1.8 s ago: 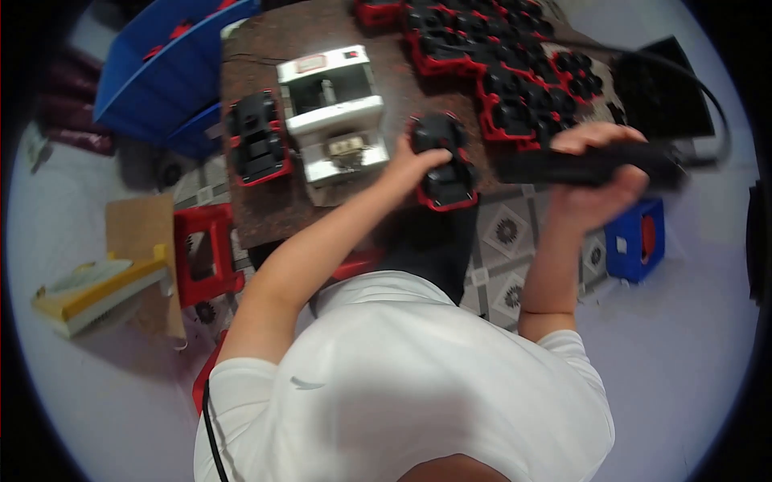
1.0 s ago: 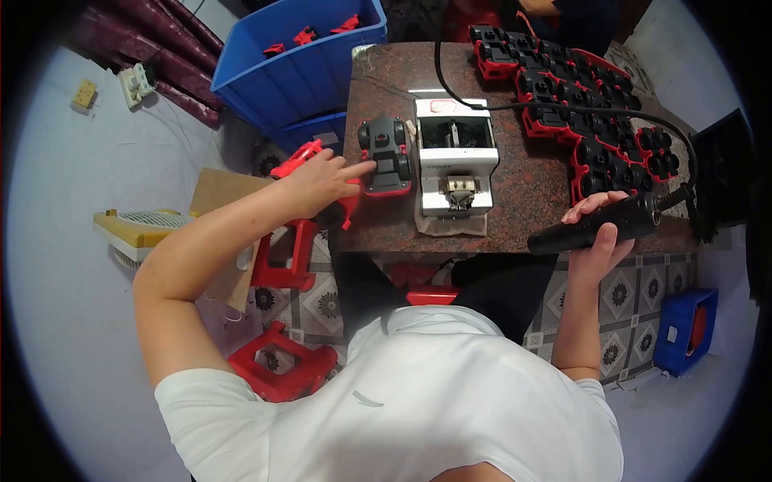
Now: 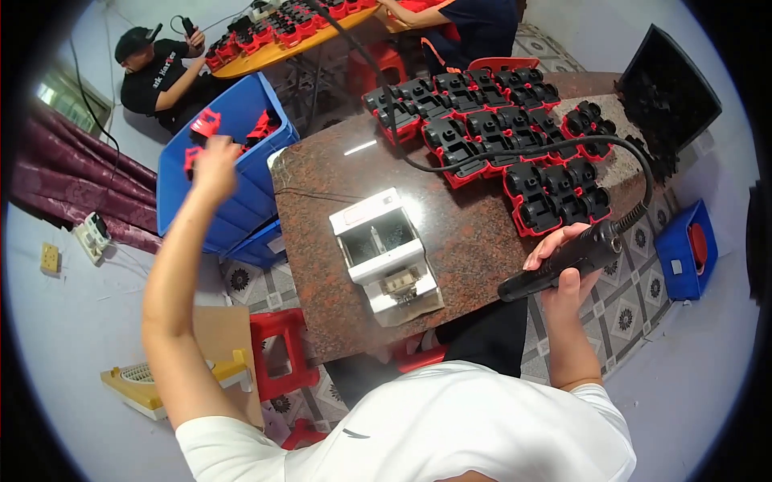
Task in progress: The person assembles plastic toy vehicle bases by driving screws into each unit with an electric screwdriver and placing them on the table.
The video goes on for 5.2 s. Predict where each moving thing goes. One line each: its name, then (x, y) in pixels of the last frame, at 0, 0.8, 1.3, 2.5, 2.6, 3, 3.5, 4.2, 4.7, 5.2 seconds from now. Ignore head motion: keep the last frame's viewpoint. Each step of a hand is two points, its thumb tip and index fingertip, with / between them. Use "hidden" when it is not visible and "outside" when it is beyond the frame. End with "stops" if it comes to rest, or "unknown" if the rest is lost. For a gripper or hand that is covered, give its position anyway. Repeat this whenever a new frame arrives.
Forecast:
black electric screwdriver: (564, 261) (556, 273) (515, 291) (427, 302) (430, 297) (417, 311) (397, 296) (356, 313) (404, 305) (415, 302)
red and black toy vehicle: (391, 112) (336, 133) (324, 299) (336, 303) (337, 301) stops
left hand: (228, 169)/(235, 147) (339, 169)/(336, 147) (340, 339)/(324, 317) (324, 299)/(324, 286) (327, 298)/(325, 285) (332, 298)/(325, 283) stops
right hand: (567, 271)/(567, 227) (560, 292)/(554, 244) (544, 305)/(516, 238) (399, 316)/(418, 269) (400, 313)/(417, 265) (386, 324)/(401, 285) (382, 299)/(380, 255) (334, 335)/(328, 304) (394, 318)/(395, 261) (401, 316)/(413, 261)

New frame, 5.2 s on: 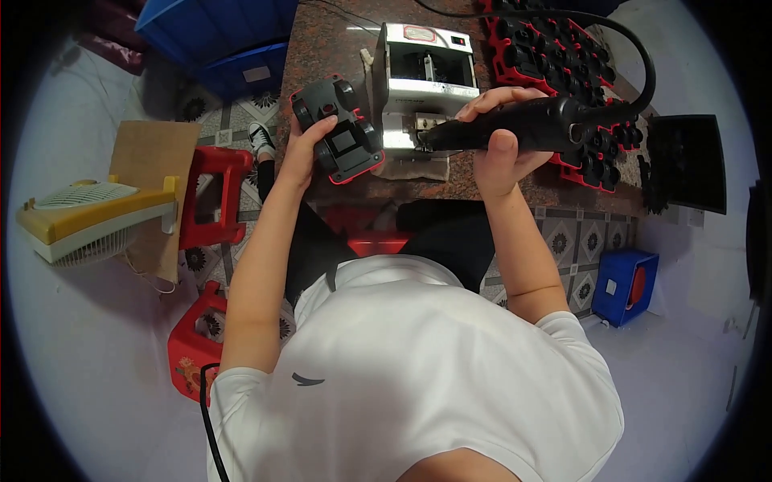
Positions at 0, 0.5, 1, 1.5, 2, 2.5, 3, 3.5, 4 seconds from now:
black electric screwdriver: (507, 128) (472, 89) (404, 115) (344, 125) (504, 124) (477, 80) (388, 21) (366, 2) (461, 20)
red and black toy vehicle: (337, 130) (336, 130) (337, 128) (326, 109) (338, 129) (336, 138) stops
right hand: (490, 133)/(520, 86) (467, 61)/(467, 52) (361, 144)/(383, 79) (293, 191)/(316, 99) (491, 130)/(522, 85) (469, 48)/(475, 42) (357, 12)/outside outside (394, 30)/outside

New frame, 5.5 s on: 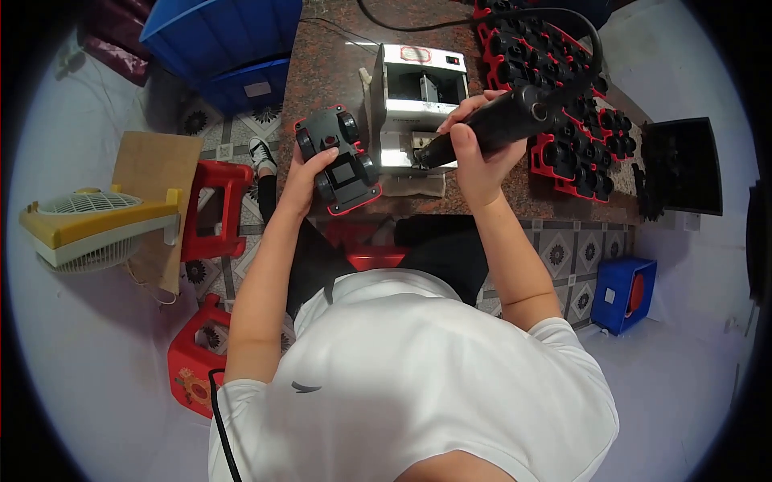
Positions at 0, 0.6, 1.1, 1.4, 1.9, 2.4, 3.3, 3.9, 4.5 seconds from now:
black electric screwdriver: (489, 128) (352, 44) (298, 44) (291, 46) (378, 46) (493, 194) (644, 259) (679, 243) (584, 189)
red and black toy vehicle: (337, 160) (343, 159) (344, 163) (344, 166) (328, 168) (316, 43) (334, 36) stops
red and black toy vehicle: (508, 66) (508, 66) (508, 66) (508, 66) (508, 66) (508, 66) (501, 56) (546, 180) (326, 145)
left hand: (331, 152)/(325, 134) (336, 150)/(325, 130) (337, 152)/(324, 126) (337, 152)/(321, 128) (322, 152)/(306, 128) (306, 31)/(300, 31) (502, 86)/(500, 74) (516, 253)/(530, 202) (338, 191)/(333, 162)
right hand: (442, 127)/(485, 92) (303, 47)/(338, 13) (250, 69)/(282, 34) (242, 83)/(272, 40) (310, 81)/(346, 21) (429, 226)/(472, 148) (637, 255)/(645, 231) (684, 253)/(688, 213) (562, 187)/(584, 142)

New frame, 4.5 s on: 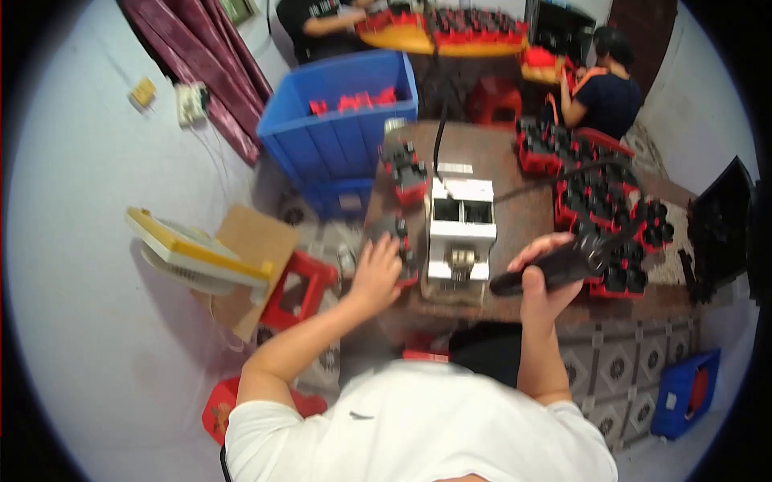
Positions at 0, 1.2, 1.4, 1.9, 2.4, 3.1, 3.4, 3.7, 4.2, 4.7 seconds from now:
black electric screwdriver: (552, 268) (508, 250) (509, 242) (499, 247) (501, 242) (467, 230) (453, 229) (449, 230) (436, 222) (488, 239)
left hand: (399, 287)/(397, 264) (373, 246)/(379, 242) (383, 245)/(385, 242) (383, 252)/(380, 238) (389, 251)/(382, 238) stops
right hand: (527, 267)/(554, 232) (495, 251)/(514, 220) (487, 244)/(513, 210) (469, 250)/(502, 220) (477, 239)/(502, 216) (448, 227)/(464, 200) (428, 237)/(448, 205) (423, 239)/(443, 207) (404, 236)/(421, 206) (459, 245)/(486, 209)

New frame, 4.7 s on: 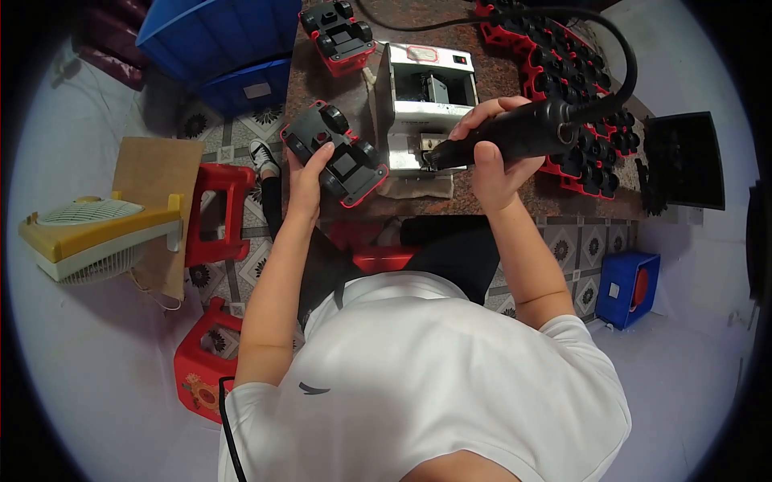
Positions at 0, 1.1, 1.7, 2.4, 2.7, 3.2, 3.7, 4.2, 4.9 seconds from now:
black electric screwdriver: (507, 136) (415, 139) (377, 142) (510, 147) (506, 149) (419, 47) (349, 25) (333, 29) (505, 141)
red and black toy vehicle: (334, 153) (330, 151) (328, 144) (335, 153) (337, 159) (340, 163) (342, 166) (344, 166) (339, 162)
right hand: (462, 142)/(500, 93) (370, 179)/(383, 106) (321, 196)/(332, 125) (480, 153)/(516, 107) (473, 154)/(506, 111) (375, 44)/(406, 15) (303, 41)/(337, 8) (289, 53)/(316, 19) (462, 146)/(502, 107)

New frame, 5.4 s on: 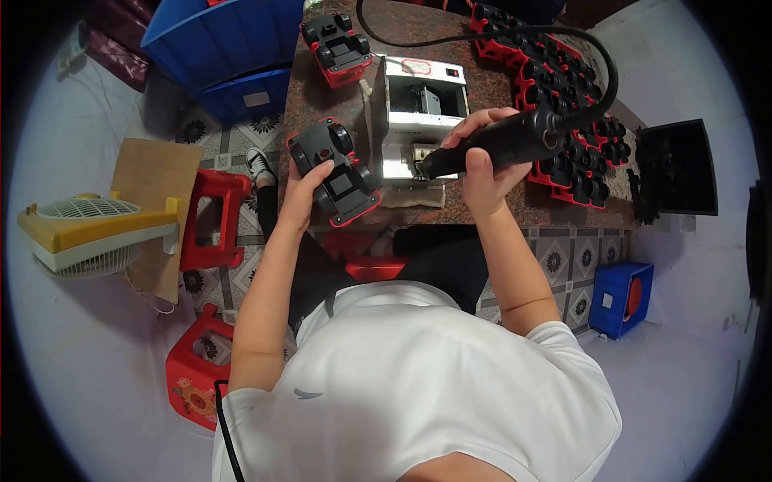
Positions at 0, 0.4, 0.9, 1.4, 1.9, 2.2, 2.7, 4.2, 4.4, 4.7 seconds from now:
black electric screwdriver: (495, 143) (493, 156) (389, 67) (300, 64) (290, 65) (330, 43) (555, 215) (580, 266) (587, 256) (587, 217)
red and black toy vehicle: (334, 171) (334, 172) (337, 172) (340, 172) (342, 180) (340, 174) (306, 91) (384, 46) stops
red and black toy vehicle: (554, 166) (554, 166) (554, 166) (554, 166) (554, 166) (554, 166) (554, 166) (552, 153) (536, 158) (510, 195)
left hand: (328, 163)/(317, 144) (329, 164)/(319, 145) (331, 163)/(321, 145) (334, 162)/(318, 140) (337, 163)/(316, 142) (336, 165)/(319, 143) (302, 79)/(299, 82) (543, 144)/(536, 149) (523, 148)/(516, 152) (492, 189)/(486, 188)
right hand: (459, 151)/(497, 108) (454, 162)/(498, 120) (353, 62)/(374, 28) (261, 81)/(280, 49) (254, 94)/(263, 69) (289, 54)/(311, 16) (547, 240)/(566, 180) (558, 281)/(579, 245) (569, 269)/(586, 235) (573, 232)/(592, 200)

